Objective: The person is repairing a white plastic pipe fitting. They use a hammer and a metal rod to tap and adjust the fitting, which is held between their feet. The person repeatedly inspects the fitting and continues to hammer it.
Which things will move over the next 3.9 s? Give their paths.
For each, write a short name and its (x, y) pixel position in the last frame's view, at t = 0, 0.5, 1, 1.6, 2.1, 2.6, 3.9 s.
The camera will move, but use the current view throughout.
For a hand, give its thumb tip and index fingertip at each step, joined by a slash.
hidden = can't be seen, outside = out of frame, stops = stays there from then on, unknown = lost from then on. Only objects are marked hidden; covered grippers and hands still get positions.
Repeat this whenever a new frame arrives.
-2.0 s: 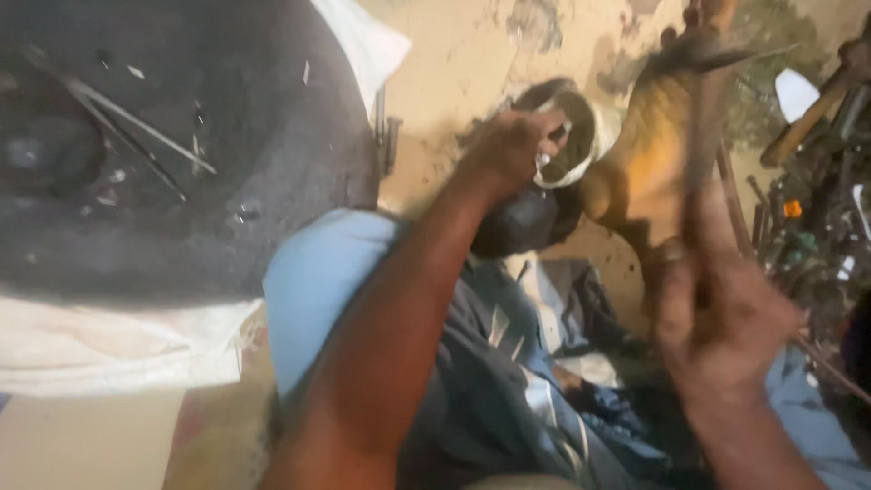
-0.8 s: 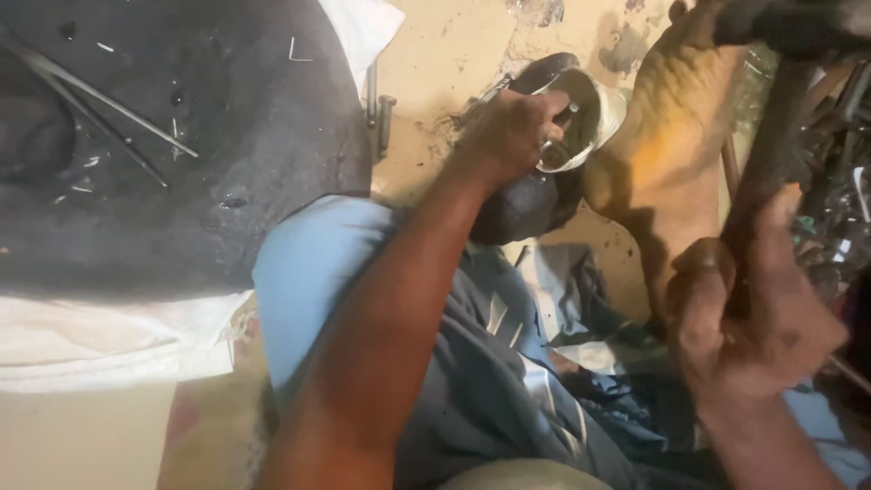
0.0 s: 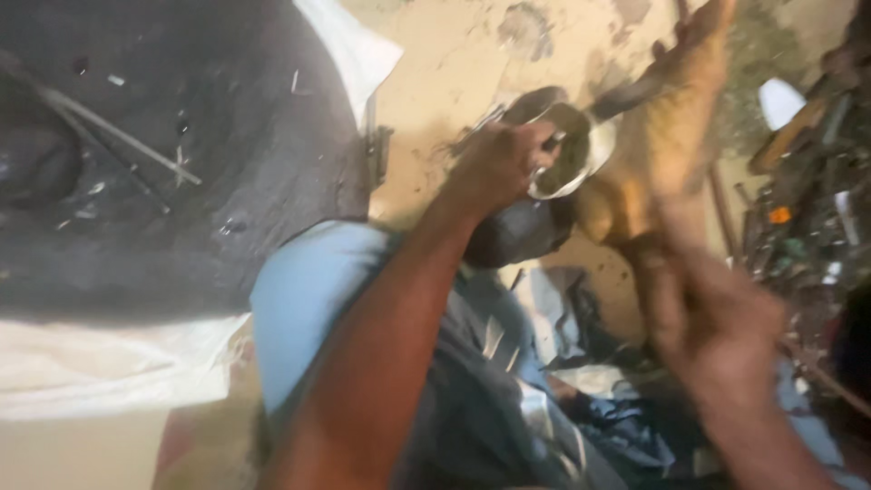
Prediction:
hammer with dark handle: (672, 193) (607, 207) (740, 177) (706, 191) (674, 207) (618, 226) (682, 213)
short metal punch rod: (551, 142) (541, 141) (553, 127) (553, 136) (554, 146) (545, 159) (559, 145)
left hand: (551, 146)/(553, 128) (544, 149)/(546, 137) (539, 153)/(552, 132) (546, 158)/(543, 147) (548, 152)/(548, 139) (550, 146)/(548, 142) (552, 156)/(555, 148)
right hand: (658, 261)/(661, 225) (651, 263)/(641, 239) (681, 266)/(677, 234) (664, 275)/(687, 226) (656, 283)/(672, 222) (628, 279)/(641, 233) (642, 273)/(668, 236)

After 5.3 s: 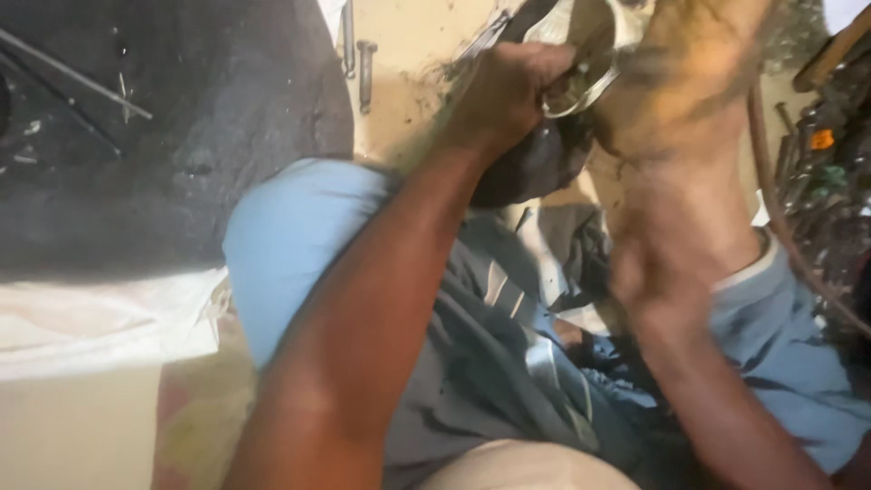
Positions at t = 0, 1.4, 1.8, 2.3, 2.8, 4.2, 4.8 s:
hammer with dark handle: (646, 170) (654, 150) (690, 148) (684, 143) (653, 154) (677, 159) (622, 173)
short metal punch rod: (573, 71) (557, 85) (557, 92) (557, 97) (553, 101) (567, 85) (559, 106)
left hand: (556, 103)/(560, 95) (549, 98)/(551, 92) (544, 92)/(558, 75) (560, 91)/(559, 77) (554, 92)/(556, 77) (557, 104)/(562, 94) (562, 90)/(574, 84)
right hand: (649, 240)/(666, 191) (666, 222)/(671, 171) (671, 211)/(688, 158) (657, 209)/(691, 158) (642, 213)/(655, 151) (673, 227)/(716, 173) (646, 221)/(665, 160)

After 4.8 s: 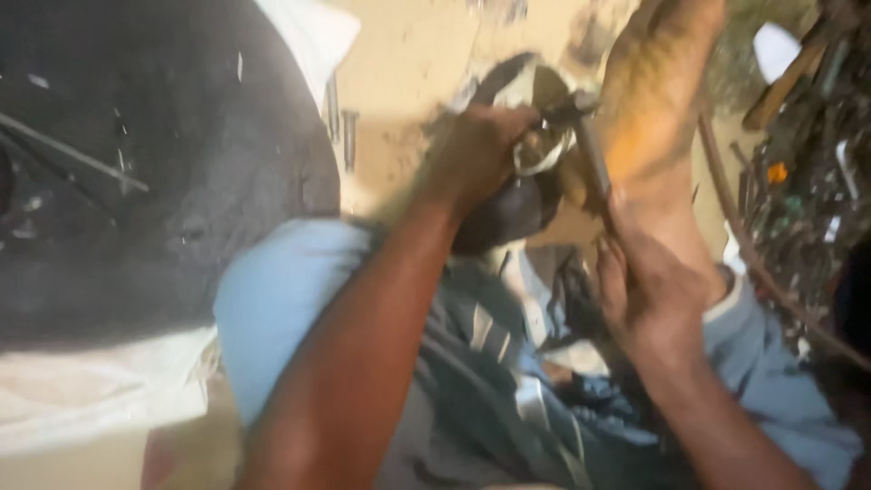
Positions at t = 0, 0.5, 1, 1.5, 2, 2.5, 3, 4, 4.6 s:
white cup-shaped fitting: (544, 122) (544, 122) (544, 122) (642, 144) hidden hidden hidden hidden hidden
hammer with dark handle: (600, 184) (572, 293) (549, 352) hidden hidden hidden hidden hidden hidden
short metal punch rod: (535, 122) (468, 39) (516, 130) (591, 271) outside outside outside outside hidden
left hand: (536, 107)/(548, 100) (476, 49)/(473, 37) (521, 146)/(535, 117) (538, 151)/(561, 130) outside outside outside outside outside
right hand: (627, 228)/(640, 170) (593, 331)/(588, 281) (593, 420)/(580, 346) (696, 364)/(574, 220) outside unknown

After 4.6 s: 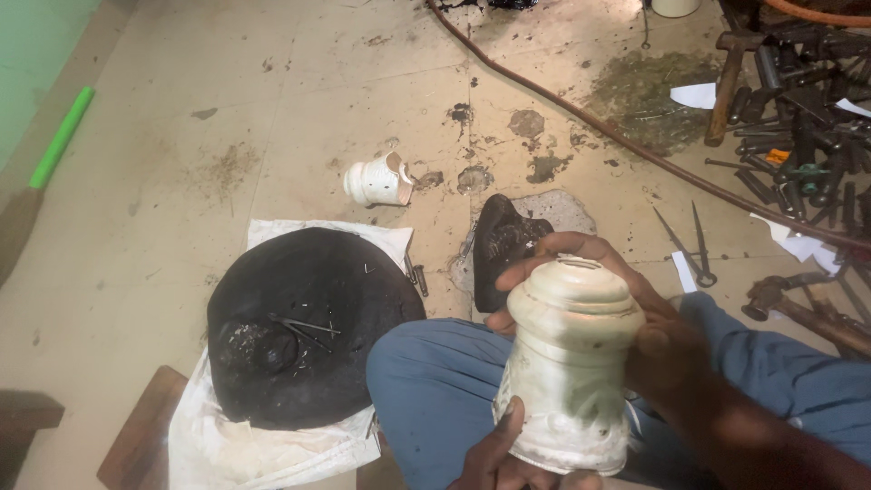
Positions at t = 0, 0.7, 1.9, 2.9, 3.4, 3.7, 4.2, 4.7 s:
white cup-shaped fitting: (568, 362) (522, 353) (434, 221) (427, 223) (420, 229) (418, 229) (418, 236) (365, 239)
hammer with dark handle: hidden hidden hidden hidden (416, 370) (416, 370) (447, 379) (473, 331)
left hand: (515, 411)/(554, 394) (532, 415)/(546, 389) (457, 238)/(462, 243) (467, 242)/(467, 237) (468, 236)/(470, 230) (472, 237)/(471, 228) (473, 239)/(465, 226) (459, 234)/(458, 229)
right hand: (651, 327)/(542, 243) (608, 308)/(520, 254) (488, 202)/(497, 201) (524, 225)/(501, 198) (505, 204)/(503, 196) (513, 136)/(516, 124) (575, 379)/(576, 365) (619, 385)/(603, 363)

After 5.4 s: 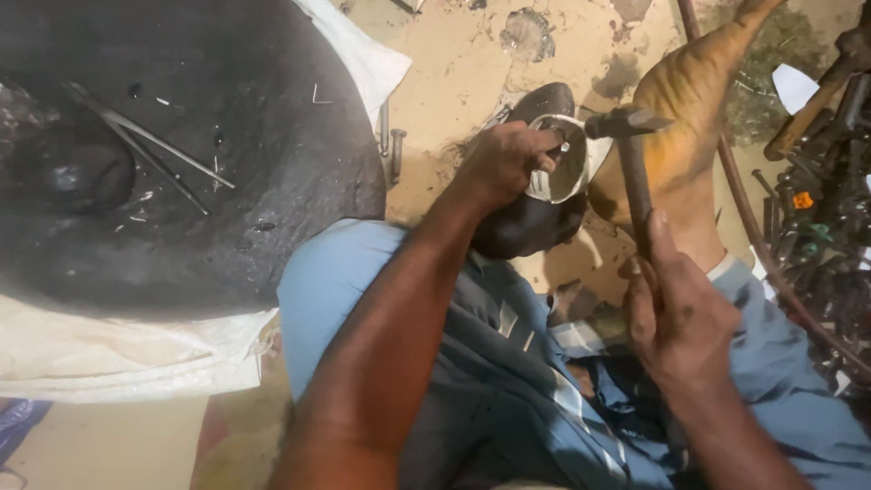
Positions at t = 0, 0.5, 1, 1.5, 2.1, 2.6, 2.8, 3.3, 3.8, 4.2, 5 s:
hammer with dark handle: (640, 204) (573, 202) (552, 184) (555, 172) (567, 186) (573, 186) (606, 177) (539, 174) (557, 177) (595, 176) (543, 171)
short metal punch rod: (557, 148) (544, 144) (541, 131) (546, 124) (538, 143) (546, 134) (555, 114) (542, 115) (542, 123) (548, 114) (543, 114)
left hand: (541, 155)/(563, 139) (543, 153)/(543, 143) (548, 138)/(539, 142) (537, 146)/(537, 139) (527, 137)/(542, 134) (533, 132)/(546, 133) (527, 134)/(544, 136) (527, 131)/(539, 124) (544, 133)/(541, 113) (527, 129)/(542, 119) (524, 130)/(537, 125)
right hand: (645, 265)/(667, 219) (612, 276)/(619, 221) (621, 265)/(630, 215) (620, 249)/(628, 198) (615, 250)/(613, 222) (616, 251)/(630, 210) (616, 254)/(633, 206) (606, 254)/(615, 207) (645, 247)/(678, 205) (624, 253)/(633, 197) (617, 254)/(625, 195)

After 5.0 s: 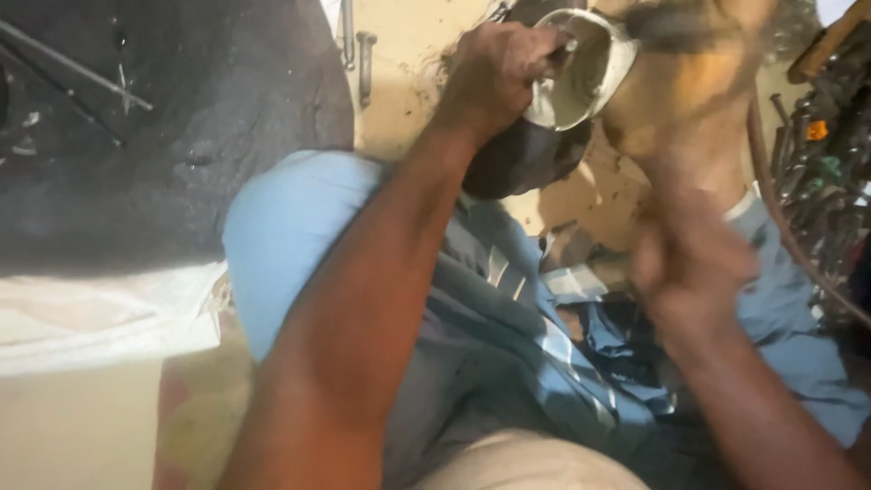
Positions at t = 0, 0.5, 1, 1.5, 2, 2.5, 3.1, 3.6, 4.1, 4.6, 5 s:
hammer with dark handle: (680, 133) (696, 135) (715, 126) (712, 105) (709, 101) (646, 125) (678, 142) (642, 151) (631, 145) (612, 127) (749, 108)
short metal punch rod: (561, 53) (557, 60) (567, 63) (564, 61) (564, 60) (559, 60) (548, 90) (538, 94) (545, 85) (545, 71) (556, 35)
left hand: (537, 74)/(552, 68) (537, 80)/(550, 70) (556, 75)/(548, 81) (540, 78)/(548, 73) (532, 72)/(550, 68) (528, 85)/(541, 83) (532, 81)/(552, 82) (537, 83)/(558, 62) (546, 78)/(561, 64) (555, 80)/(560, 66) (540, 71)/(555, 56)
right hand: (642, 229)/(662, 159) (645, 221)/(652, 177) (652, 210)/(653, 178) (650, 203)/(652, 156) (657, 190)/(651, 145) (633, 198)/(651, 115) (684, 208)/(720, 144) (664, 193)/(684, 137) (654, 197)/(678, 138) (649, 202)/(662, 144) (700, 184)/(748, 120)

